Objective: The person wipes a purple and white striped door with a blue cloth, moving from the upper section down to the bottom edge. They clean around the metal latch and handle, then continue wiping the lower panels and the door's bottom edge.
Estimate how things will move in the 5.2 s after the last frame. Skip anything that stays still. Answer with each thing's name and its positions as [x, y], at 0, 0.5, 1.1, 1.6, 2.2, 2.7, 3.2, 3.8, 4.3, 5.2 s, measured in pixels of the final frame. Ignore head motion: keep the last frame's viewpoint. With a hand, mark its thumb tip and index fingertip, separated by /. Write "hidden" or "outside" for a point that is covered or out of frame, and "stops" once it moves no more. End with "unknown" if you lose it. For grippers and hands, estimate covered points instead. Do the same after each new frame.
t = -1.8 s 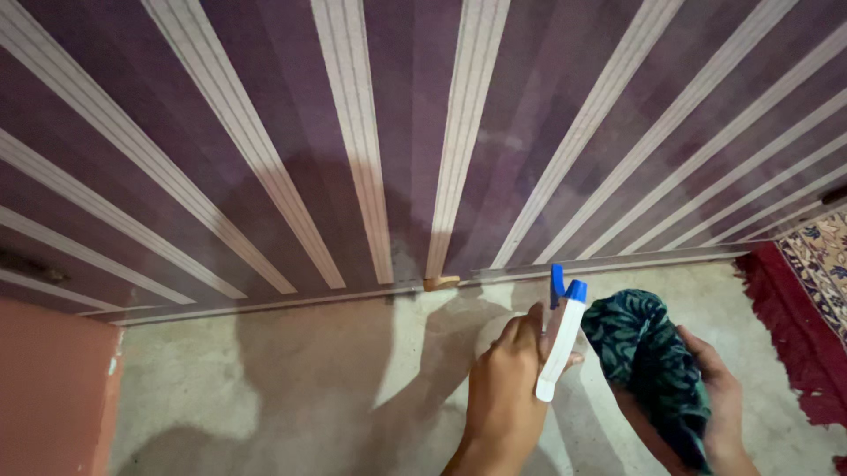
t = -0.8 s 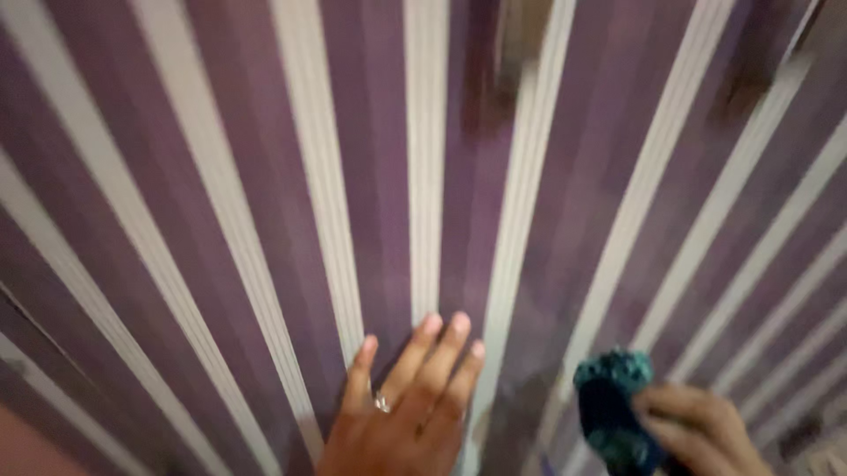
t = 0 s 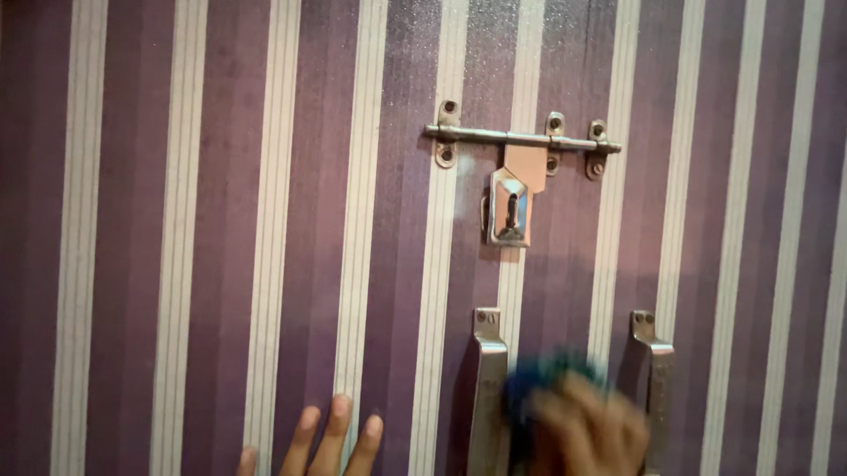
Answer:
blue and teal patterned cloth: [549, 390] [541, 380] [528, 364] [405, 341] [332, 393] [321, 317] [236, 284] outside outside outside
left hand: outside/[369, 423] outside/[342, 431] outside/[224, 444] outside/[151, 452] outside/[69, 447] outside outside outside outside outside
right hand: [548, 381]/[544, 357] [529, 390]/[530, 360] [540, 398]/[535, 372] [392, 385]/[385, 354] [332, 425]/[324, 389] [306, 370]/[291, 336] [231, 333]/[229, 311] outside outside outside

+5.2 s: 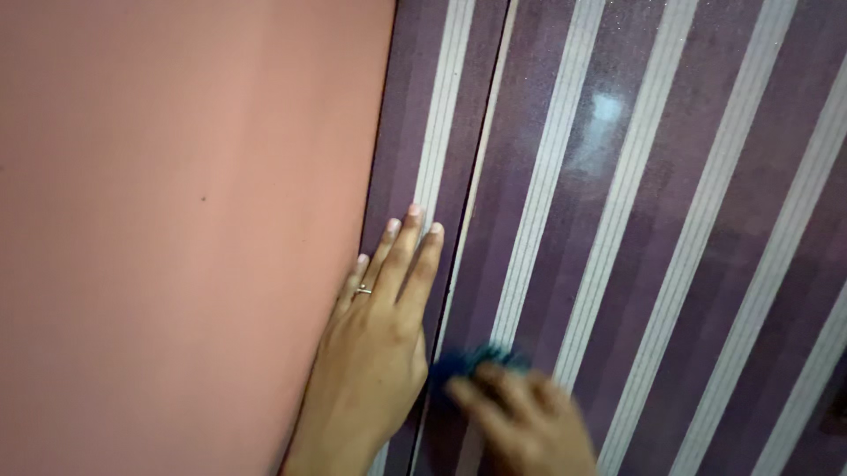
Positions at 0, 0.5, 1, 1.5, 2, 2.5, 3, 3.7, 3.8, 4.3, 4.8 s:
blue and teal patterned cloth: [476, 369] [507, 349] [656, 336] [636, 366] [638, 390] [701, 392] [660, 428] [747, 432] [675, 452] [745, 472] outside
left hand: [407, 308]/[432, 228] [419, 309]/[448, 225] [468, 308]/[478, 230] [508, 352]/[500, 288] [502, 343]/[489, 282] [518, 346]/[504, 286] [523, 341]/[516, 281] [546, 352]/[551, 292] [552, 355]/[560, 294] [545, 355]/[562, 308] [532, 356]/[547, 311]
right hand: [490, 408]/[456, 373] [518, 391]/[491, 361] [620, 389]/[613, 359] [610, 387]/[613, 364] [618, 414]/[614, 378] [659, 413]/[680, 395] [639, 456]/[644, 431] [709, 470]/[713, 442] [652, 475]/[651, 455] outside outside

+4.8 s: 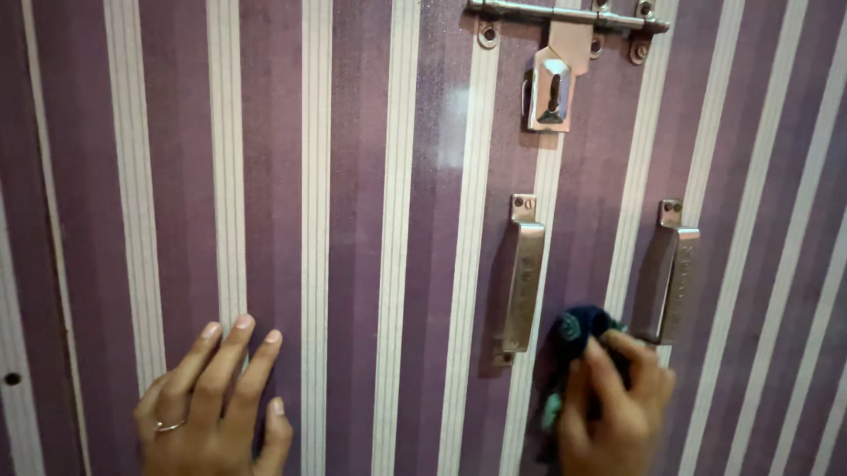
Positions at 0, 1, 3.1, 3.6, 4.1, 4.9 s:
blue and teal patterned cloth: [580, 346] [583, 287] [588, 91] [481, 193] [536, 297] [468, 434]
left hand: [269, 399]/[271, 343] [267, 401]/[251, 345] unknown
right hand: [579, 367]/[587, 339] [562, 332]/[552, 303] [589, 132]/[592, 100] [500, 205]/[493, 184] [521, 322]/[522, 295] [464, 440]/[477, 431]

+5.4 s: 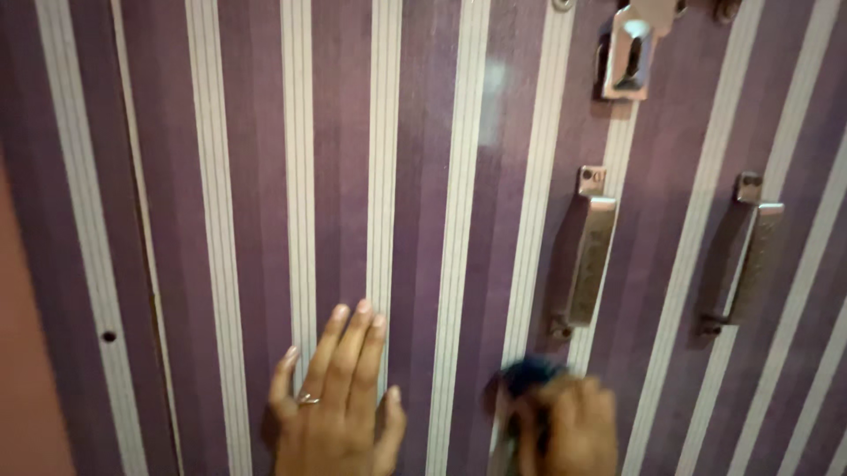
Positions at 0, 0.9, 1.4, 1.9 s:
blue and teal patterned cloth: [529, 387] [428, 369] [449, 349] [506, 387]
left hand: [390, 389]/[374, 321] [464, 388]/[466, 357] [488, 376]/[490, 354] [517, 412]/[522, 390]
right hand: [528, 407]/[541, 396] [606, 352]/[600, 342] [640, 356]/[628, 339] [597, 354]/[587, 341]

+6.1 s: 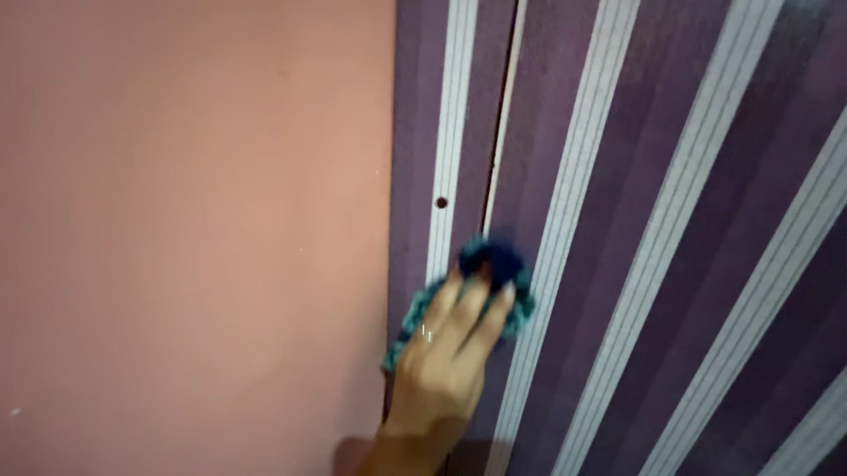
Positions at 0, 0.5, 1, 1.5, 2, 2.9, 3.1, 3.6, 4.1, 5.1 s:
blue and teal patterned cloth: [474, 288] [493, 299] [545, 258] [642, 297] [727, 334] outside outside outside outside outside
left hand: [468, 333]/[499, 301] [493, 339]/[519, 309] [545, 301]/[582, 269] [632, 339]/[678, 327] [724, 391]/[773, 382] outside/[822, 424] [654, 461]/[687, 358] [662, 457]/[699, 361] outside [766, 473]/[817, 351]

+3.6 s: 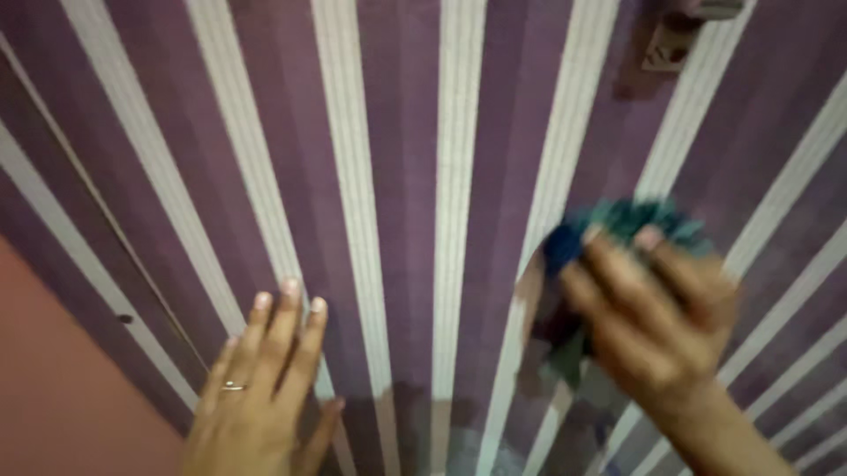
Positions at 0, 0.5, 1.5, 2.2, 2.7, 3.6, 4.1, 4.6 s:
blue and teal patterned cloth: [611, 258] [638, 254] [572, 246] [453, 314] [409, 374] [303, 445] [267, 433] [207, 433]
left hand: [342, 398]/[319, 305] [396, 378]/[407, 276] [394, 371]/[361, 262] [372, 375]/[319, 298] [328, 407]/[263, 330] [223, 453]/[101, 394] [211, 467]/[100, 406] outside/[74, 423]
right hand: [591, 276]/[574, 265] [625, 273]/[610, 264] [585, 272]/[572, 257] [484, 319]/[469, 294] [413, 386]/[380, 357] [300, 452]/[256, 435] [269, 436]/[232, 423] [213, 435]/[161, 425]

